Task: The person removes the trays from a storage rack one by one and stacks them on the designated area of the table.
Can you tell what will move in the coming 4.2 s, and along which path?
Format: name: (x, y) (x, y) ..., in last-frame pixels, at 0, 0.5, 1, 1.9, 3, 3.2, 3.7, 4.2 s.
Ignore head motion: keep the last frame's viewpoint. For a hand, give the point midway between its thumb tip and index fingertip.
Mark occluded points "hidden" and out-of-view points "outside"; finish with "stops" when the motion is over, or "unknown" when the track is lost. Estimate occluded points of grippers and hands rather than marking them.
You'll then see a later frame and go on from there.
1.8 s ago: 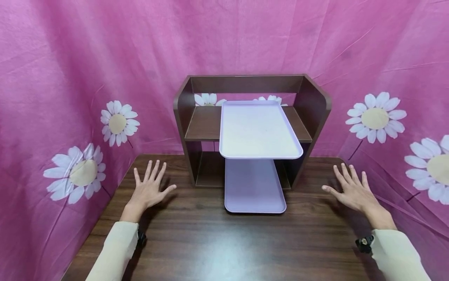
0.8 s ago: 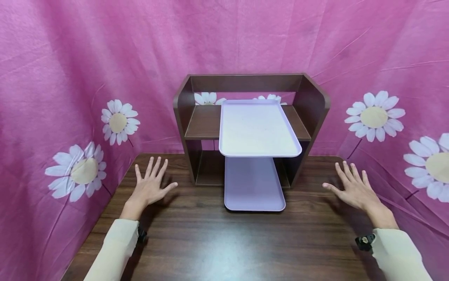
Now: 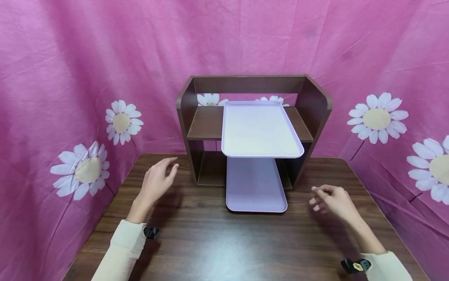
left hand: (179, 162) (185, 152) (188, 142) (193, 132) stops
right hand: (319, 193) (301, 203) (285, 212) (273, 214) (279, 205) (282, 206) (285, 204) (288, 205)

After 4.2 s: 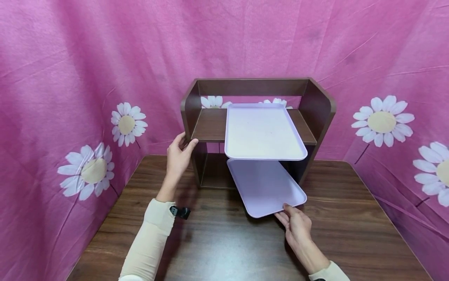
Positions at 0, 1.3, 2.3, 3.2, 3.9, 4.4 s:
lavender plastic tray: (265, 183) (257, 188) (254, 197) (255, 212) (253, 222) (252, 226)
right hand: (291, 207) (301, 198) (304, 194) (305, 204) (300, 212) (299, 216)

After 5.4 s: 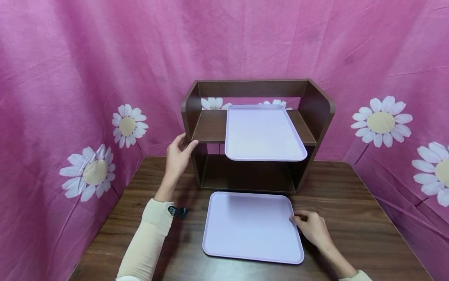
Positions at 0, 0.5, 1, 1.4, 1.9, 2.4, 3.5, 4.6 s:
pale lavender plastic tray: (262, 131) (262, 131) (262, 131) (262, 131) (262, 131) (262, 131) (266, 132) (275, 134)
right hand: (298, 218) (299, 218) (300, 209) (296, 197) (291, 179) (286, 169) (282, 153) (304, 151)

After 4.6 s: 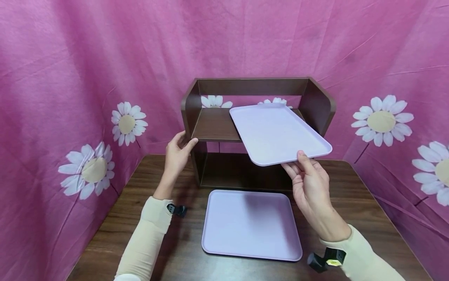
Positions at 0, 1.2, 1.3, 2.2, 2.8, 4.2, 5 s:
pale lavender plastic tray: (276, 133) (269, 133) (267, 134) (263, 146) (260, 153) (260, 186) (258, 198)

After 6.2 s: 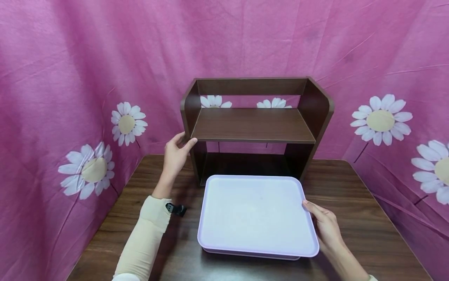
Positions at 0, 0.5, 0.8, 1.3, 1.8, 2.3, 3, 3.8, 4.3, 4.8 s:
pale lavender plastic tray: (256, 214) (254, 217) (253, 218) (253, 219) (252, 221) stops
left hand: (196, 135) (197, 134) (196, 135) (197, 135) (197, 135) (197, 135) (197, 135) (195, 136) (188, 149) (179, 161)
right hand: (308, 205) (305, 208) (303, 208) (301, 210) (297, 212) (299, 213) (295, 217) (296, 216) (312, 202) (329, 182)

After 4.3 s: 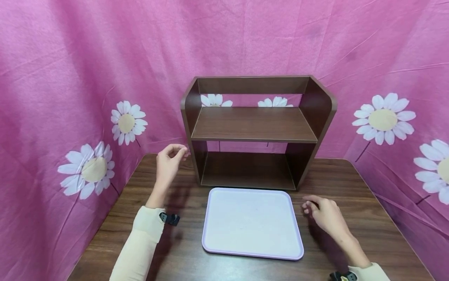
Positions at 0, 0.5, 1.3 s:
left hand: (189, 149) (179, 161) (182, 168)
right hand: (313, 202) (330, 182) (340, 176)

